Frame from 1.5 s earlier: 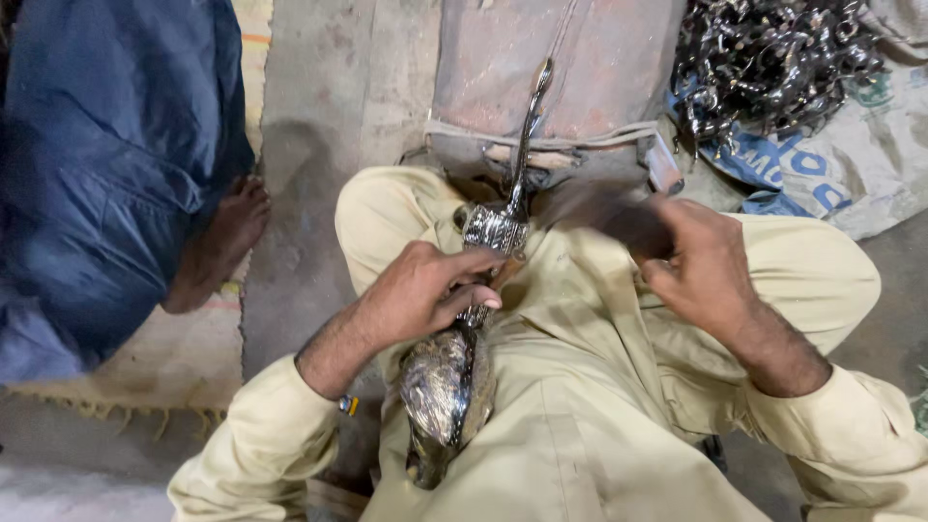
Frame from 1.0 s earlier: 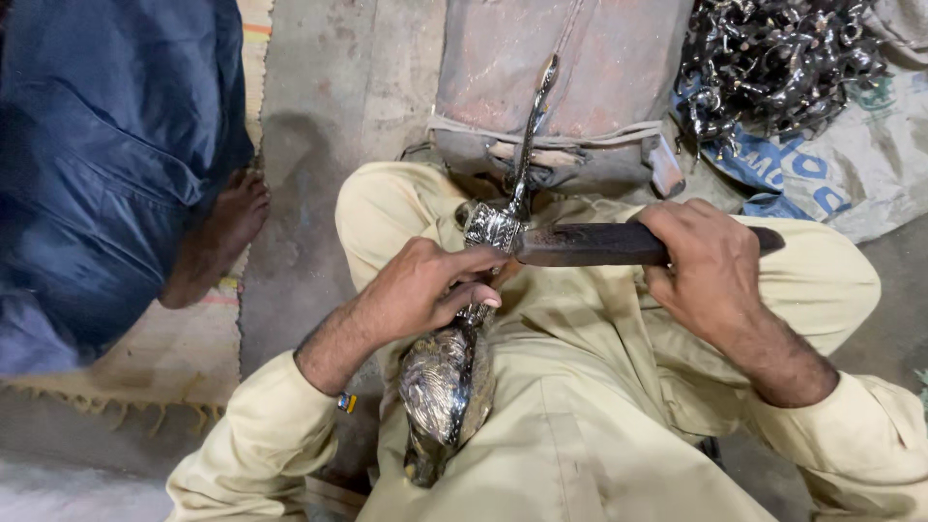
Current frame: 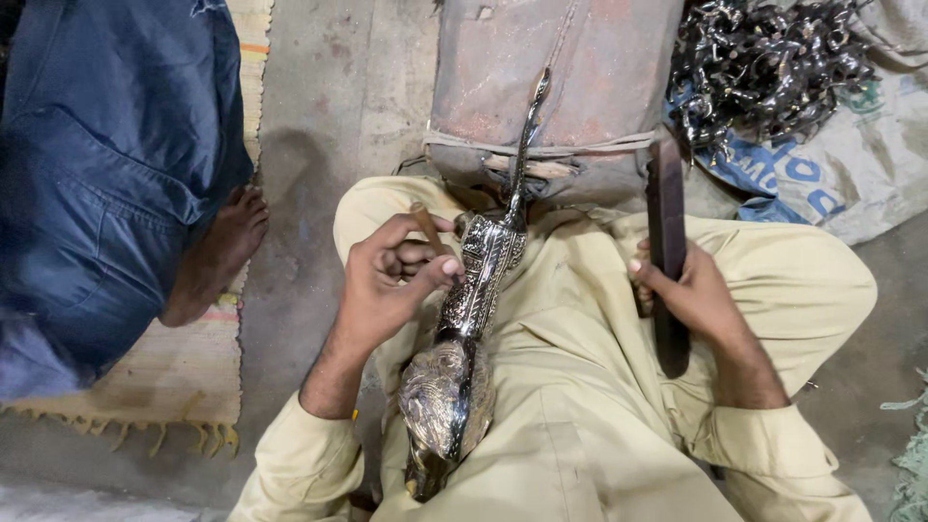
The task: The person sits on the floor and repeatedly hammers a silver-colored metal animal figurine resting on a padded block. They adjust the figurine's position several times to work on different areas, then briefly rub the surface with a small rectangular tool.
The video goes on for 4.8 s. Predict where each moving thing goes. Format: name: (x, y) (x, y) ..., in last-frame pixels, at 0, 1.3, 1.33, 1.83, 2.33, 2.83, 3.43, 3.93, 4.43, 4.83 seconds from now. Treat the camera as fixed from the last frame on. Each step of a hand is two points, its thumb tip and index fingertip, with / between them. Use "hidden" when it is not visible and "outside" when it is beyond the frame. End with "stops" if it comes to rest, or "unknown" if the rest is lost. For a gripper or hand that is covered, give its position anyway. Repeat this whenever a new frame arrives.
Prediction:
dark wooden striking stick: (667, 254) (618, 327) (618, 327) (618, 327) (618, 327) (618, 327) (618, 327) (581, 297) (551, 272) (644, 283)
small brown chisel: (431, 235) (796, 294) (833, 304) (780, 478) outside outside hidden hidden hidden hidden
small brown chisel: hidden hidden hidden hidden outside outside outside (524, 293) (363, 206) (425, 255)
silver metal animal figurine: (467, 316) (494, 278) (488, 275) (446, 193) (450, 208) (454, 225) (446, 235) (463, 293) (463, 293) (463, 308)
left hand: (451, 260)/(447, 225) (553, 374)/(573, 325) (540, 371)/(561, 325) (501, 307)/(518, 294) unknown
right hand: (631, 265)/(640, 251) (795, 295)/(772, 278) (829, 306)/(811, 288) (768, 482)/(812, 478) (710, 521)/outside outside (877, 428)/outside (539, 312)/(556, 278) (559, 321)/(578, 283) (634, 292)/(628, 288)

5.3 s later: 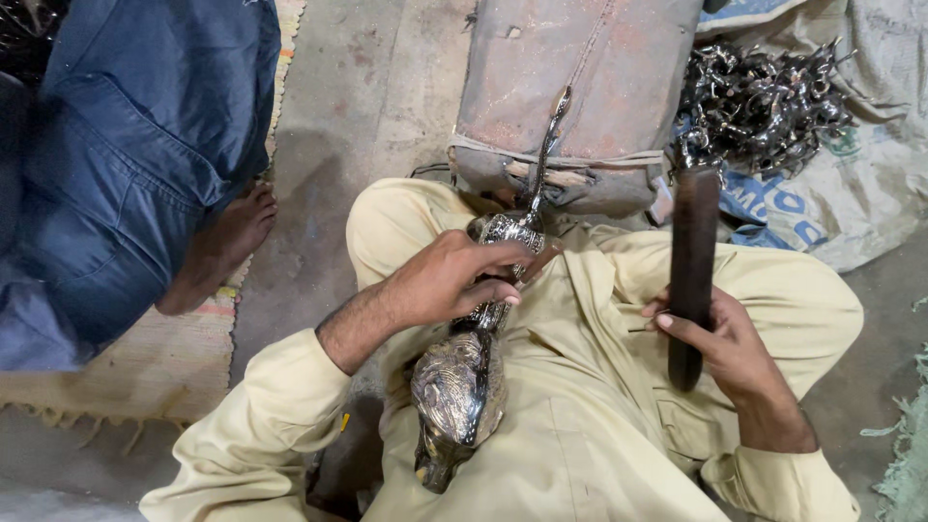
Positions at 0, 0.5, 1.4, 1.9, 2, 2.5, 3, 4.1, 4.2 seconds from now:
dark wooden striking stick: (692, 276) (664, 253) (669, 267) (664, 272) (668, 276) (663, 248) (690, 230) (669, 248) (663, 253)
right hand: (668, 320)/(668, 302) (671, 277)/(675, 241) (689, 287)/(696, 255) (685, 295)/(683, 254) (674, 297)/(675, 261) (677, 267)/(684, 232) (676, 274)/(683, 232) (679, 265)/(677, 231) (678, 266)/(681, 230)

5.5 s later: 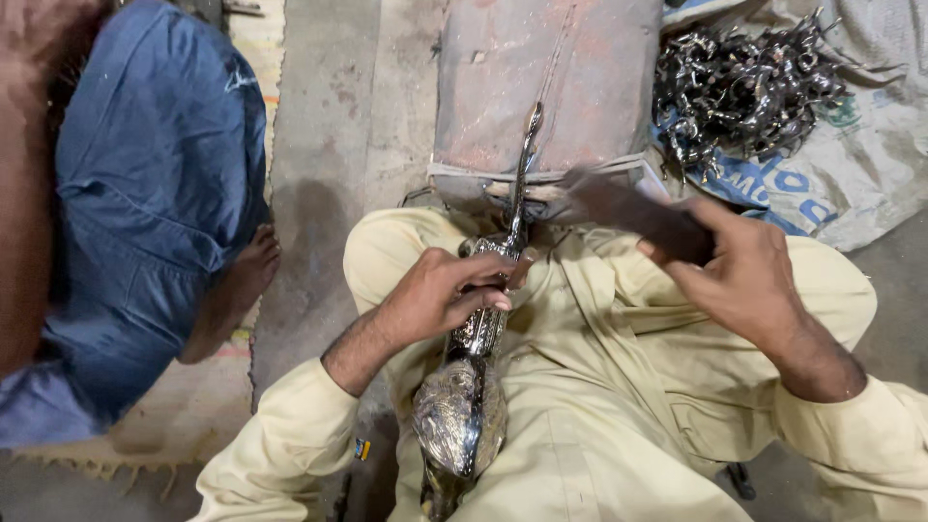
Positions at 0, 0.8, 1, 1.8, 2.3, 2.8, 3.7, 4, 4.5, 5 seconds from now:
dark wooden striking stick: (660, 225) (657, 245) (668, 245) (683, 259) (654, 224) (672, 215) (671, 217) (686, 229) (680, 230) (703, 235)
left hand: (510, 307)/(524, 265) (512, 311)/(524, 275) (511, 310)/(523, 276) (504, 286)/(510, 252) (510, 304)/(529, 265) (509, 302)/(524, 267) (507, 295)/(518, 261) (502, 292)/(521, 262) (496, 294)/(519, 265) (494, 288)/(518, 262)
right hand: (667, 260)/(671, 225) (682, 256)/(675, 222) (690, 258)/(682, 225) (686, 274)/(675, 238) (646, 250)/(667, 222) (685, 236)/(679, 198) (695, 232)/(696, 199) (709, 234)/(691, 203) (702, 229)/(702, 190) (718, 242)/(708, 206)

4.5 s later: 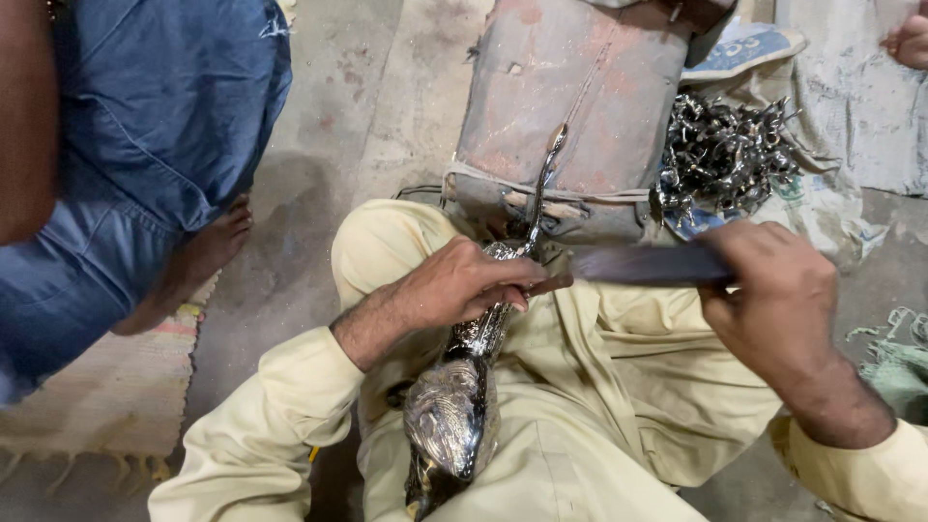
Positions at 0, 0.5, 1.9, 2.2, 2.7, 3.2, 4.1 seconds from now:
dark wooden striking stick: (689, 265) (706, 272) (698, 257) (715, 249) (703, 273) (698, 255) (715, 248)
left hand: (508, 302)/(541, 276) (509, 296)/(541, 273) (509, 294)/(545, 272) (516, 297)/(548, 272) (530, 292)/(550, 259) (527, 294)/(546, 265) (522, 293)/(550, 267)
right hand: (706, 267)/(714, 233) (717, 280)/(716, 248) (711, 269)/(715, 232) (713, 271)/(725, 235) (709, 289)/(702, 250) (716, 262)/(714, 227) (717, 266)/(717, 234)

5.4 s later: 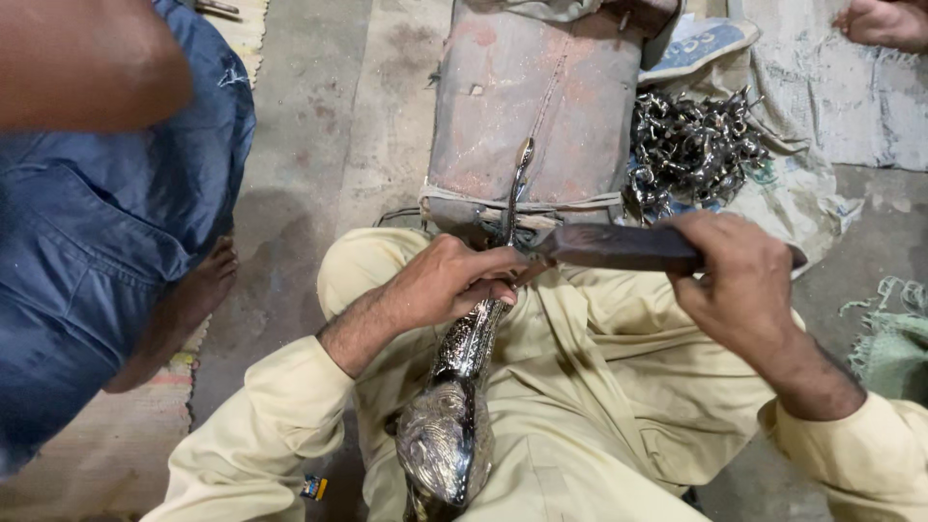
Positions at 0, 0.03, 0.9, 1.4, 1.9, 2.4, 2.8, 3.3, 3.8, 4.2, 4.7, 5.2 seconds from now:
dark wooden striking stick: (664, 249) (659, 243) (664, 237) (649, 269) (648, 253) (675, 232) (682, 234) (718, 206) (676, 229) (661, 246) (671, 239) (675, 258)
small brown chisel: (529, 273) (528, 276) (527, 275) (510, 238) (532, 269) (527, 273) (532, 270) (531, 265) (536, 262) (535, 262) (533, 269) (525, 251)
left hand: (511, 300)/(525, 266) (510, 300)/(525, 266) (511, 299)/(523, 266) (509, 275)/(512, 240) (515, 297)/(526, 266) (512, 296)/(525, 263) (512, 294)/(525, 262) (514, 294)/(523, 260) (518, 293)/(529, 256) (514, 294)/(531, 256) (514, 294)/(528, 257) (516, 282)/(525, 244)
right hand: (675, 259)/(673, 228) (671, 257)/(674, 227) (688, 252)/(692, 226) (639, 304)/(647, 280) (664, 258)/(673, 227) (670, 257)/(680, 228) (675, 264)/(682, 227) (677, 253)/(690, 226) (672, 247)/(682, 226) (675, 257)/(671, 221) (680, 261)/(687, 229) (680, 274)/(672, 231)

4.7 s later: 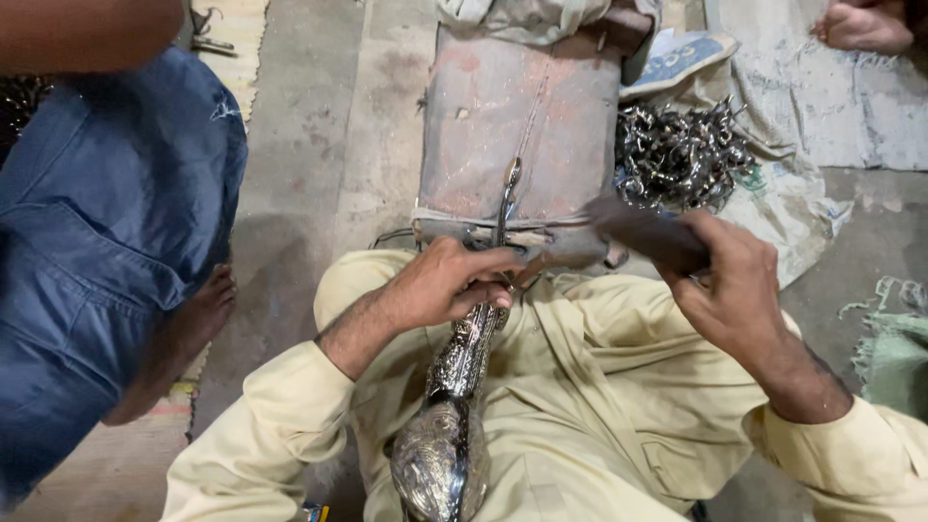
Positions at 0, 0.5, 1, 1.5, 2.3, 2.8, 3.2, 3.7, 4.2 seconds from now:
dark wooden striking stick: (660, 238) (666, 257) (646, 230) (654, 245) (658, 257) (651, 237) (640, 234) (662, 203) (644, 211)
small brown chisel: (526, 273) (517, 255) (526, 255) (527, 257) (521, 253) (527, 245) (527, 249) (531, 239) (534, 236)
left hand: (509, 298)/(521, 261) (510, 285)/(517, 249) (511, 288)/(519, 252) (511, 294)/(518, 262) (512, 285)/(521, 248) (509, 281)/(519, 247) (512, 283)/(525, 246) (516, 274)/(524, 238) (515, 270)/(532, 241)
right hand: (670, 259)/(674, 227) (671, 271)/(661, 230) (657, 249)/(661, 215) (662, 260)/(662, 220) (662, 277)/(652, 235) (649, 253)/(651, 224) (655, 251)/(657, 224) (666, 250)/(671, 217) (660, 243)/(670, 205)

